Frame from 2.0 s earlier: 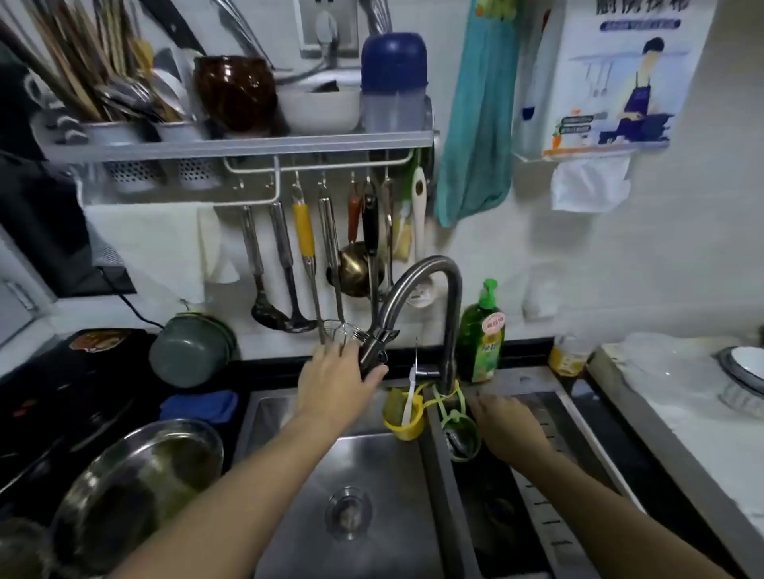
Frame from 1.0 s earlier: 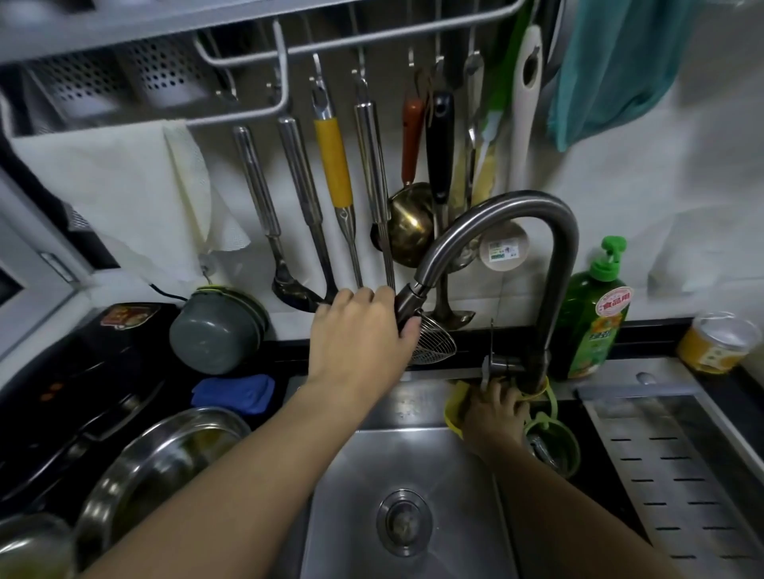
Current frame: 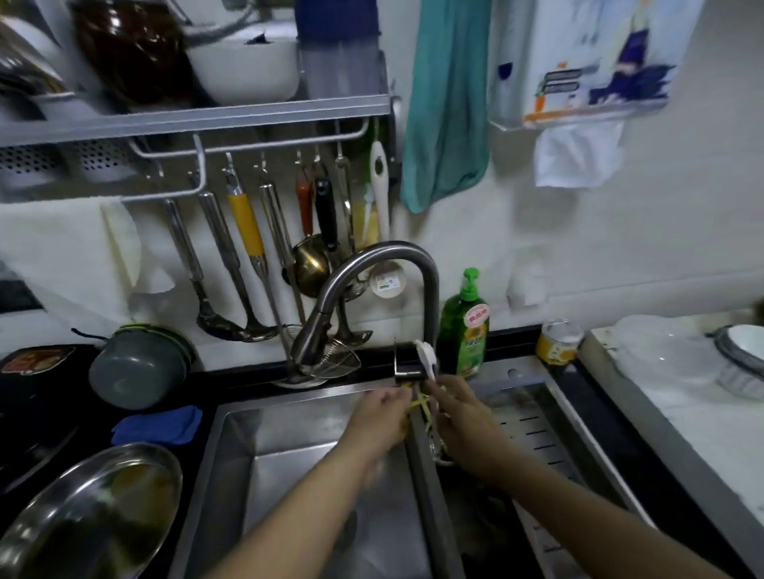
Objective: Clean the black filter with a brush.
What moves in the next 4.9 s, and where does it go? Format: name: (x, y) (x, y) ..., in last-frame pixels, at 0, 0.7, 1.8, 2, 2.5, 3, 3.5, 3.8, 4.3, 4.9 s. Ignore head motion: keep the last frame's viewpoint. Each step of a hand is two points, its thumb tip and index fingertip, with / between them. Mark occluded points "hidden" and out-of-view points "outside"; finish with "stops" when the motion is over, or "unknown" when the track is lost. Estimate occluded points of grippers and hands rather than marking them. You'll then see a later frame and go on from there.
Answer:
small white brush: (430, 370) (464, 331) (468, 321) (465, 328) (323, 520) (291, 470) (314, 453) (312, 459) (300, 472) (315, 497)
steel gooseneck faucet: (388, 251) (388, 251) (388, 251) (388, 251) (388, 251) (397, 243) (393, 244) (392, 246) (388, 249) (373, 277)
left hand: (409, 395)/(419, 405) (461, 317)/(478, 320) (463, 310)/(477, 308) (461, 311)/(478, 314) (332, 482)/(340, 476) (292, 446)/(300, 437) (315, 432)/(323, 426) (312, 438)/(322, 428) (299, 450)/(307, 438) (308, 500)/(317, 513)
right hand: (432, 413)/(420, 382) (500, 286)/(472, 253) (502, 290)/(464, 265) (501, 291)/(465, 265) (427, 392)/(416, 394) (399, 364)/(399, 355) (396, 367)/(397, 351) (395, 368)/(395, 352) (399, 364)/(402, 353) (329, 517)/(325, 531)

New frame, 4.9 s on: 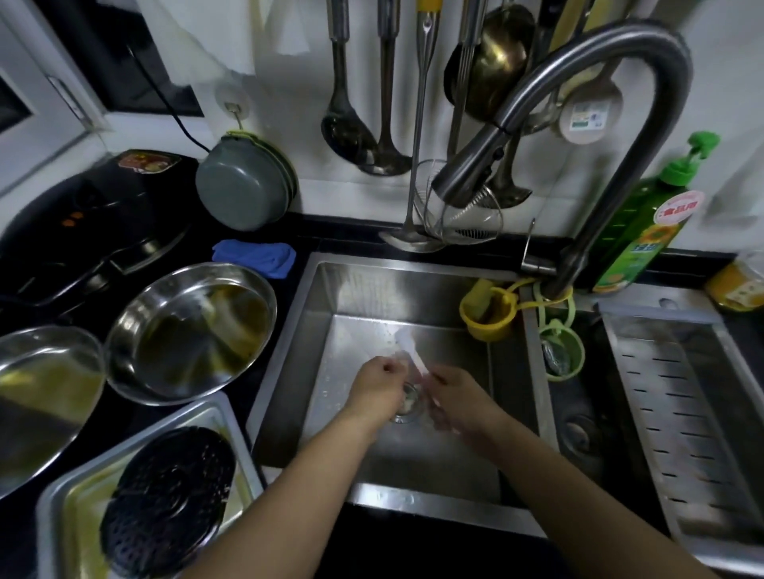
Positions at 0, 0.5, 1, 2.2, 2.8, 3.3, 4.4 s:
small white brush: (418, 362) (422, 378) (375, 455) (274, 474) (452, 397) (434, 344) (395, 362)
black perforated filter: (167, 499) (167, 499) (174, 498) (182, 467) (324, 369) (398, 353) (400, 359)
left hand: (401, 363)/(409, 379) (331, 384)/(336, 399) (132, 509)/(113, 530) (103, 489)/(117, 493) (273, 385)/(286, 381) (370, 350)/(373, 348) (393, 363)/(399, 351)
right hand: (422, 386)/(417, 398) (429, 386)/(420, 392) (388, 463)/(383, 486) (266, 477)/(258, 479) (447, 394)/(439, 403) (442, 361)/(429, 344) (417, 379)/(391, 355)

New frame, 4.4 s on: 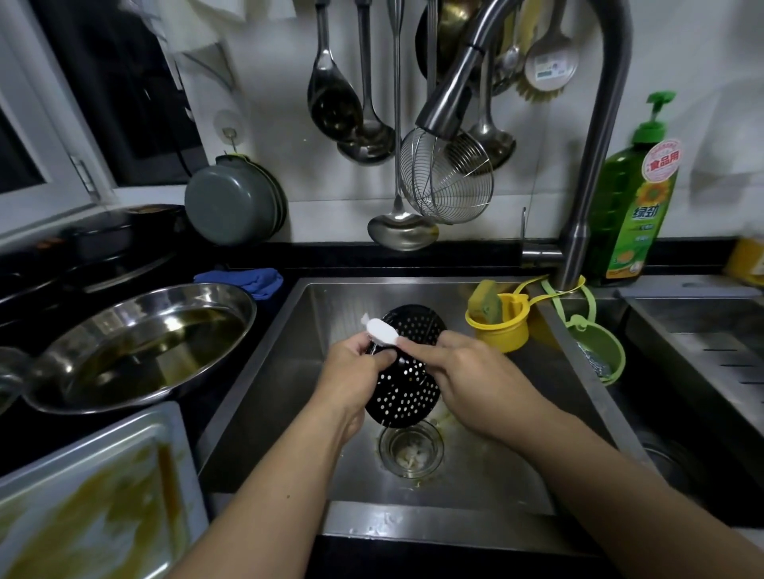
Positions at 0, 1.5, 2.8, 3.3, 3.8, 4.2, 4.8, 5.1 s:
small white brush: (396, 339) (431, 329) (434, 323) (426, 326) (433, 319) (445, 319) (457, 322) (447, 327)
black perforated filter: (403, 368) (407, 353) (404, 361) (406, 362) (411, 358) (409, 352) (405, 346) (398, 345)
left hand: (395, 353)/(401, 336) (378, 337)/(380, 328) (384, 341)/(389, 332) (387, 341)/(390, 331) (385, 338)/(387, 328) (382, 332)/(384, 324) (377, 329)/(380, 321) (372, 328)/(375, 320)
right hand: (427, 360)/(391, 329) (450, 340)/(457, 366) (449, 335)/(455, 364) (441, 339)/(451, 368) (450, 332)/(457, 362) (457, 331)/(460, 362) (471, 334)/(475, 368) (462, 340)/(464, 369)

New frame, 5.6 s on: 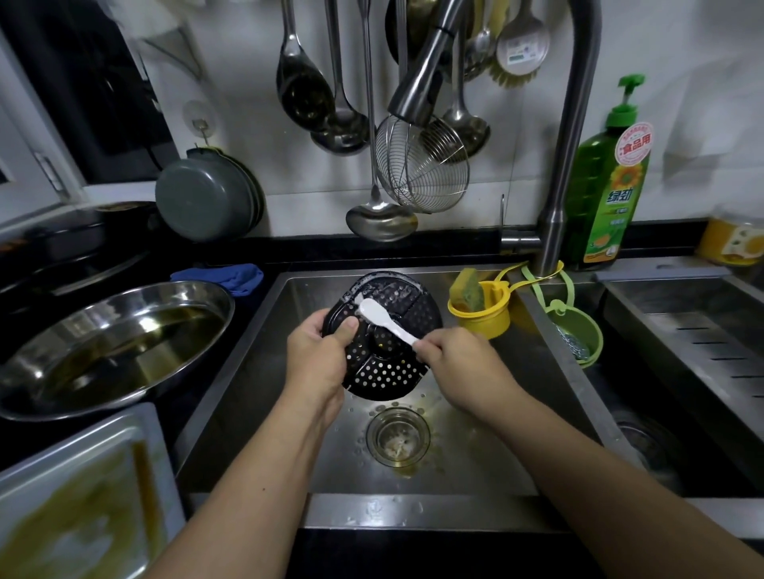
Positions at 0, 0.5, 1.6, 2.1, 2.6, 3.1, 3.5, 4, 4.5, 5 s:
small white brush: (396, 330) (398, 322) (429, 315) (434, 314) (412, 328) (415, 325) (409, 327) (400, 335) (404, 331) (399, 339)
right hand: (417, 338)/(424, 364) (415, 330)/(419, 356) (448, 321)/(450, 344) (451, 324)/(456, 351) (434, 334)/(439, 363) (431, 336)/(438, 363) (427, 335)/(434, 364) (419, 343)/(429, 370) (422, 337)/(431, 366) (418, 343)/(426, 368)

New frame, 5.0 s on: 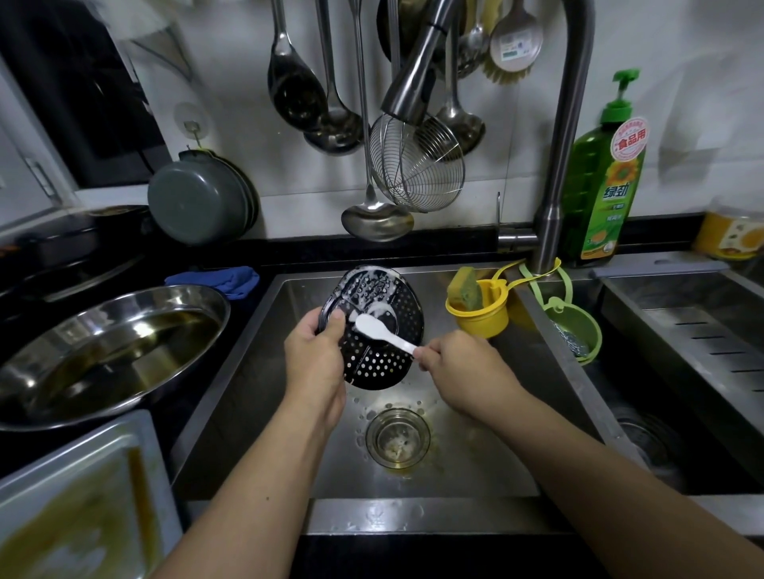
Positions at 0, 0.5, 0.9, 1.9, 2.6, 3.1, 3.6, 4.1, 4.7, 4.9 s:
small white brush: (396, 340) (391, 336) (426, 329) (402, 337) (412, 333) (425, 321) (408, 333) (431, 309) (442, 319) (433, 312)
black perforated filter: (375, 326) (378, 321) (371, 323) (375, 310) (362, 316) (386, 300) (390, 315) (398, 315) (381, 307) (399, 320)
left hand: (340, 315)/(352, 309) (339, 316)/(347, 306) (327, 317)/(339, 305) (334, 319)/(346, 309) (323, 321)/(334, 310) (358, 319)/(362, 314) (360, 322)/(366, 317) (361, 322)/(367, 318) (348, 319)/(353, 314) (364, 324)/(370, 321)
right hand: (415, 343)/(424, 369) (414, 337)/(429, 366) (445, 336)/(452, 358) (423, 338)/(435, 366) (430, 340)/(434, 371) (435, 341)/(432, 362) (424, 340)/(429, 372) (446, 317)/(444, 350) (459, 327)/(462, 358) (448, 318)/(448, 350)

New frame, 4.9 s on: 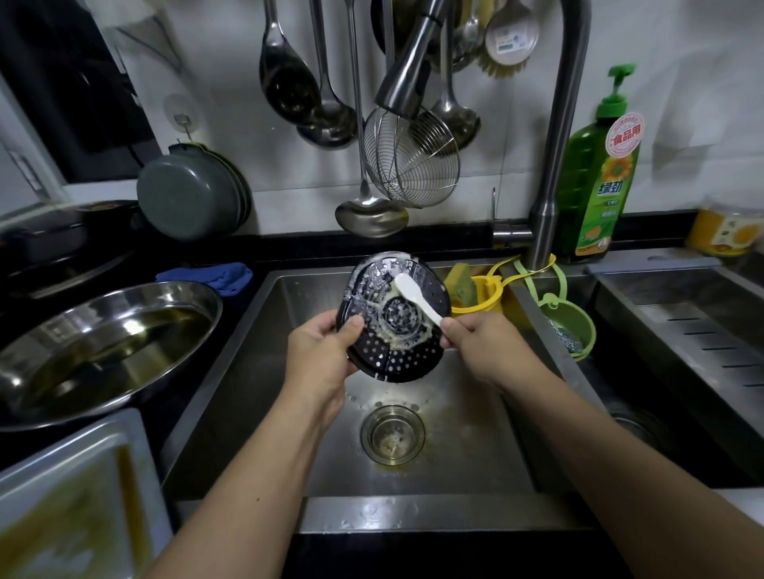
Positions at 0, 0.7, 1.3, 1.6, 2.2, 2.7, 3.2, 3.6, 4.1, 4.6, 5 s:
small white brush: (427, 308) (433, 311) (408, 314) (411, 314) (448, 295) (434, 309) (443, 304) (435, 313) (458, 322) (462, 325) (462, 318)
black perforated filter: (394, 316) (390, 312) (401, 338) (401, 340) (396, 329) (383, 329) (378, 330) (371, 329) (382, 338) (365, 332) (372, 336)
left hand: (358, 321)/(364, 317) (353, 318)/(360, 313) (373, 330)/(380, 331) (374, 330)/(379, 329) (356, 321)/(363, 321) (338, 314)/(349, 313) (328, 311)/(341, 311) (323, 310)/(340, 311) (327, 302)/(346, 314) (293, 292)/(316, 334) (303, 295)/(324, 331)
right hand: (443, 315)/(443, 347) (452, 319)/(453, 349) (427, 323)/(432, 355) (428, 324)/(433, 357) (462, 303)/(462, 337) (451, 319)/(454, 352) (457, 313)/(460, 346) (453, 321)/(456, 353) (480, 327)/(498, 358) (480, 331)/(492, 356) (477, 324)/(495, 353)

